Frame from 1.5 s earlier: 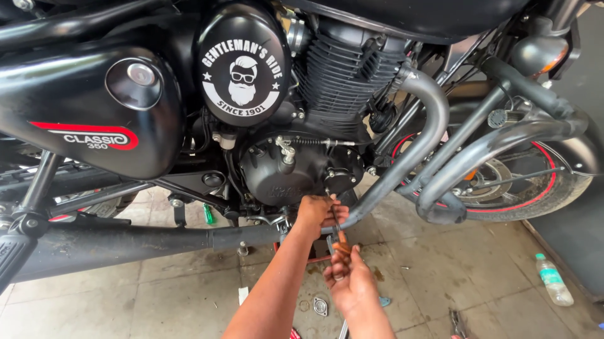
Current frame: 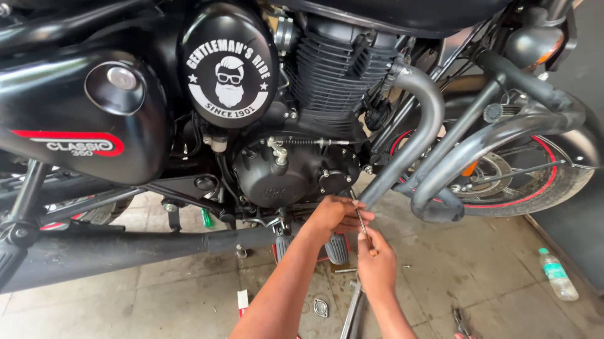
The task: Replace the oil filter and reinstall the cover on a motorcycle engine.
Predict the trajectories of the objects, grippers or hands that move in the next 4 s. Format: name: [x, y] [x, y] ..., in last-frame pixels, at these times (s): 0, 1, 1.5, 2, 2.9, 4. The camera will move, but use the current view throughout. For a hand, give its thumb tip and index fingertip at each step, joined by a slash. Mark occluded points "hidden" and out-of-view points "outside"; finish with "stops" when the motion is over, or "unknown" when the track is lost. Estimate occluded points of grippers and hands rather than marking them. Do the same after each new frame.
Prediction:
left hand: [352, 203]/[362, 206] [360, 197]/[366, 206] [361, 194]/[365, 204] [356, 193]/[361, 202] [360, 200]/[366, 204] [364, 205]/[373, 202]
right hand: [358, 235]/[359, 231] [360, 263]/[364, 248] [360, 285]/[363, 249] [370, 267]/[372, 235] [373, 239]/[343, 252] [372, 241]/[343, 253]

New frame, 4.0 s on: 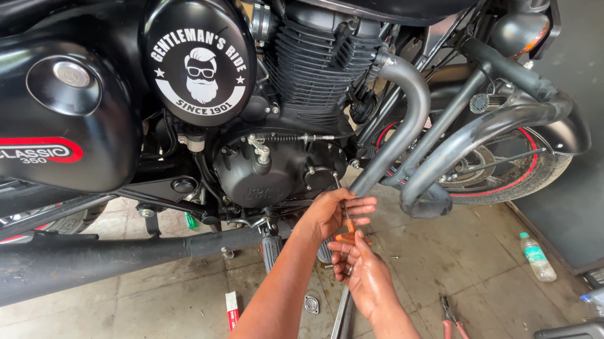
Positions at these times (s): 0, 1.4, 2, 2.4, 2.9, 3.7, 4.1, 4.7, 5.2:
orange T-handle wrench: [348, 219] [348, 217] [355, 216] [343, 212] [343, 208] [327, 204] [332, 215] stops
left hand: [352, 195]/[361, 192] [346, 187]/[363, 196] [346, 186]/[364, 198] [346, 190]/[359, 202] [335, 191]/[347, 199] [324, 188]/[338, 196] [328, 183]/[338, 194] [329, 177]/[335, 192] [326, 177]/[336, 192]
right hand: [360, 233]/[331, 246] [361, 240]/[358, 248] [378, 232]/[361, 241] [339, 242]/[353, 210] [339, 227]/[343, 210] [328, 217]/[332, 207] [333, 248]/[347, 233] [344, 242]/[346, 243] [352, 240]/[337, 245]

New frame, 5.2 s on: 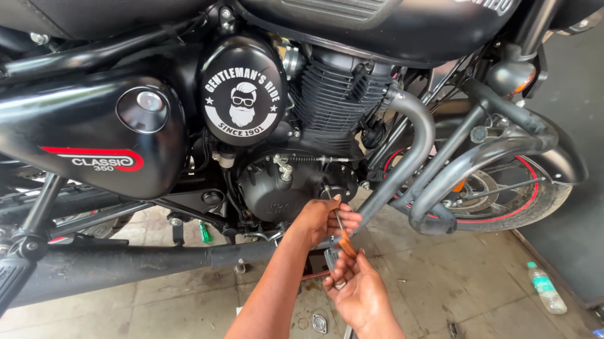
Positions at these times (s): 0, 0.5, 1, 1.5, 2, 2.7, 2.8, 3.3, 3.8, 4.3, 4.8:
orange T-handle wrench: [342, 229] [345, 230] [346, 232] [341, 232] [341, 233] [339, 229] [339, 229] [340, 228] [343, 230] [336, 221] [338, 214]
left hand: [337, 194]/[346, 208] [322, 193]/[341, 204] [335, 199]/[344, 208] [332, 197]/[342, 207] [331, 195]/[342, 204] [330, 194]/[341, 204] [330, 193]/[342, 203] [330, 193]/[341, 202] [330, 194]/[341, 203] [325, 197]/[339, 202] [341, 223]/[355, 222]
right hand: [360, 252]/[345, 257] [361, 246]/[345, 255] [360, 255]/[357, 257] [349, 256]/[350, 260] [358, 254]/[350, 260] [350, 256]/[344, 259] [349, 256]/[348, 259] [357, 251]/[346, 259] [367, 244]/[353, 252] [328, 245]/[336, 235] [328, 243]/[333, 246]

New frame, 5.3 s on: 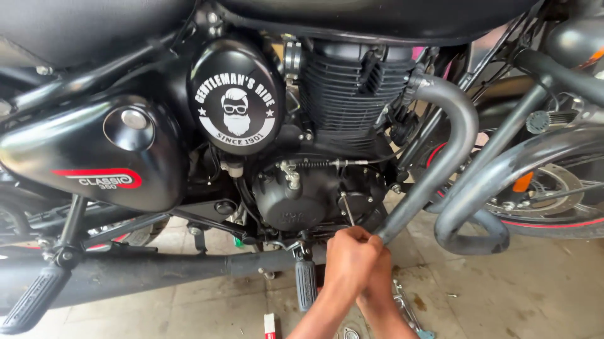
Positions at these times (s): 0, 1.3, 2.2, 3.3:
orange T-handle wrench: [351, 220] [346, 234] [350, 230] [376, 230]
left hand: [373, 236]/[371, 242] [340, 245]/[354, 248] [365, 246]/[367, 239] [372, 229]/[376, 224]
right hand: [349, 243]/[347, 240] [345, 277]/[351, 276] [353, 284]/[358, 274] [374, 268]/[377, 261]

